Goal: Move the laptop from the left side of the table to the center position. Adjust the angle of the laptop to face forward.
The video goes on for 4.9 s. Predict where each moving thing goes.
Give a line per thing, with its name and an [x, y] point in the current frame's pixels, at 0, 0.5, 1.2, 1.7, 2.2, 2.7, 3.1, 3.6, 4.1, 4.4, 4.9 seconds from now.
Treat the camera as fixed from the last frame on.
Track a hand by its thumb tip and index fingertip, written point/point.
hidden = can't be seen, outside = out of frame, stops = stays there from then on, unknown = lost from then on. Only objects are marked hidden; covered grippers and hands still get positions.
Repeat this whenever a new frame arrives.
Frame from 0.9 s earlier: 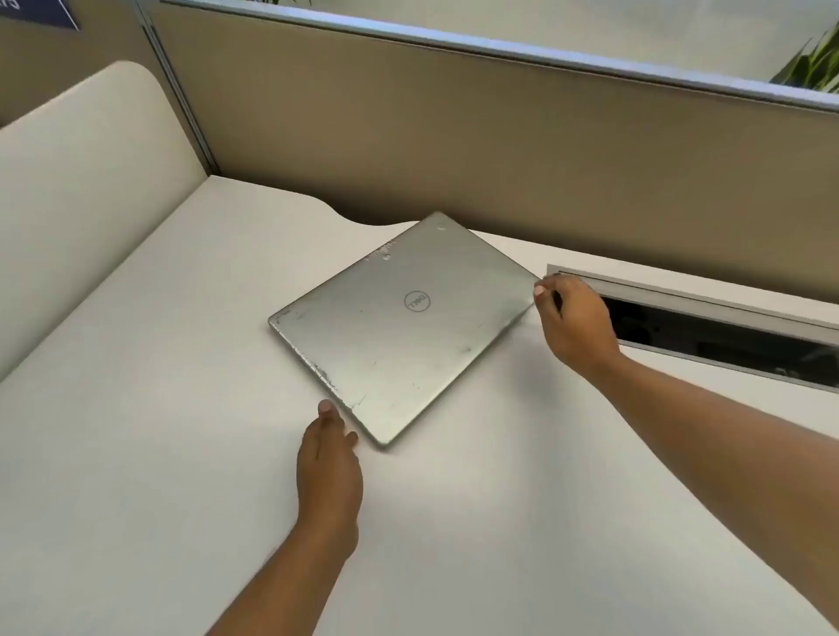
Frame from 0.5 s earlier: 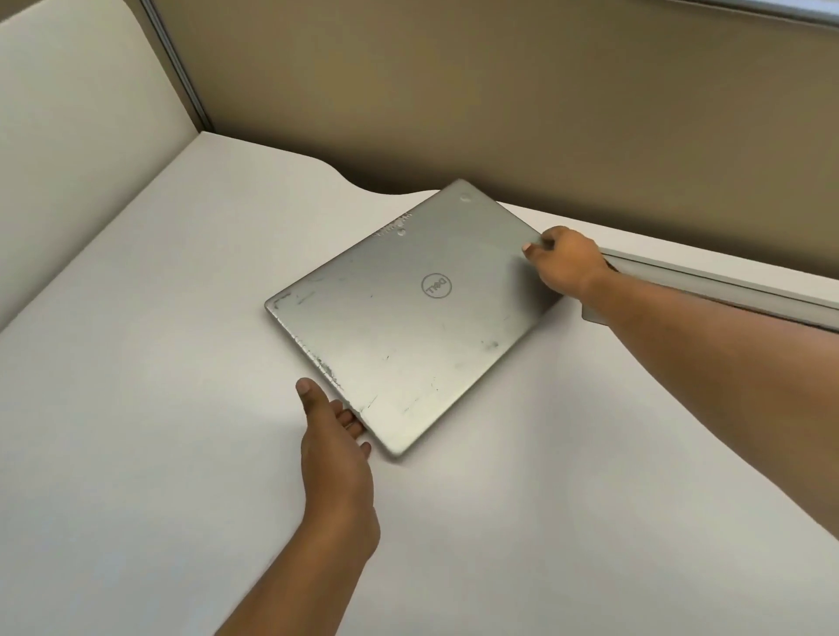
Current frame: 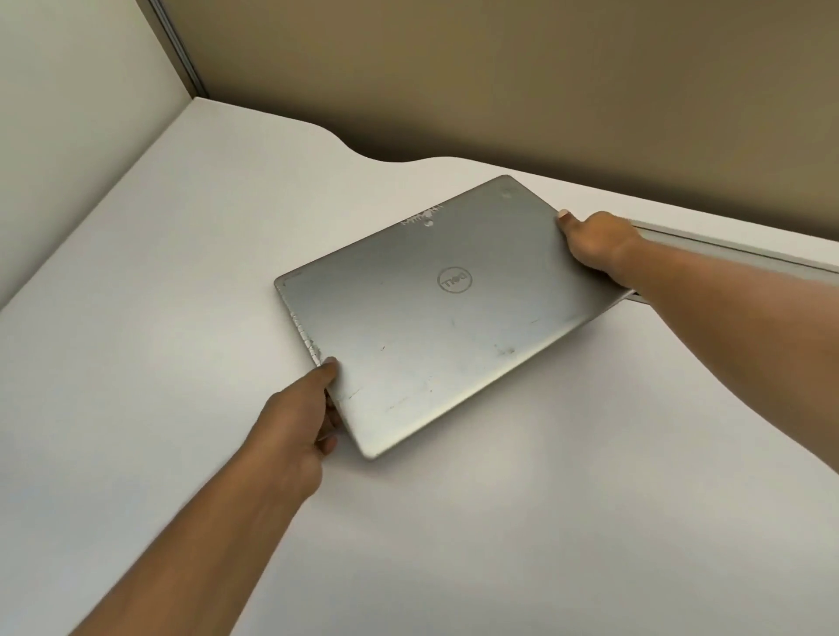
silver Dell laptop: [450, 296] [547, 467] outside outside outside outside outside outside outside outside outside
left hand: [336, 363]/[339, 382] [389, 554]/[381, 589] outside outside outside outside [431, 633]/outside [429, 594]/[403, 604] [421, 610]/[369, 549] outside/[385, 576] outside/[387, 573]
right hand: [564, 209]/[586, 233] [699, 361]/[693, 407] [821, 605]/outside [805, 613]/outside outside [782, 622]/[804, 588] [800, 602]/outside outside outside outside outside

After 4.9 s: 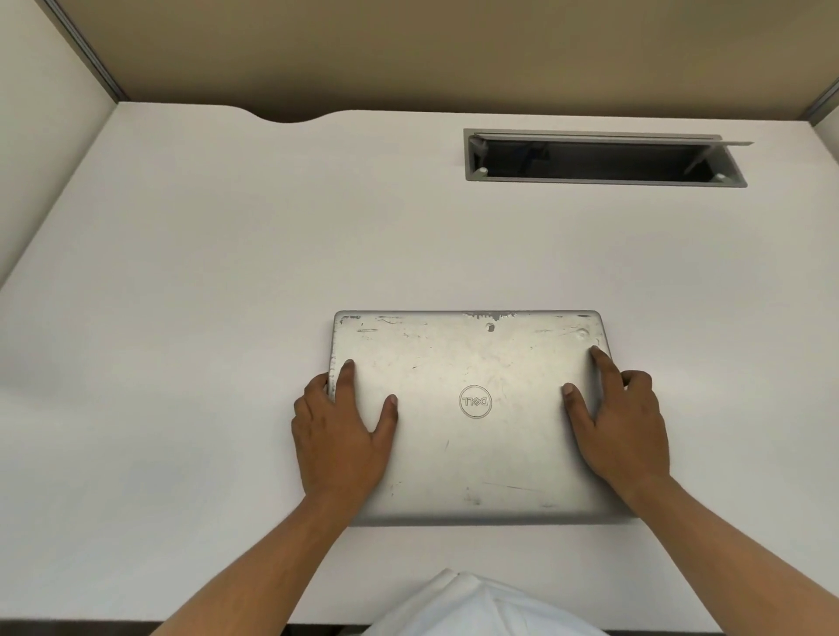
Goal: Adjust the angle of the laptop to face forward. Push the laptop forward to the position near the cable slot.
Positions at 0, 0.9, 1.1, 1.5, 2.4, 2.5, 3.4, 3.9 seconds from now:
silver Dell laptop: [476, 412] [472, 398] [465, 364] [458, 282] [456, 248] stops
left hand: [390, 398]/[347, 365] [390, 378]/[320, 334] [386, 345]/[317, 300] [385, 261]/[323, 220] [389, 230]/[333, 200] [390, 229]/[334, 201] [410, 230]/[399, 204] [405, 229]/[396, 203]
right hand: [569, 387]/[598, 353] [566, 351]/[602, 319] [556, 319]/[600, 297] [543, 244]/[569, 267] [530, 217]/[568, 230] [532, 219]/[569, 230] [491, 228]/[503, 202] [499, 227]/[503, 201]

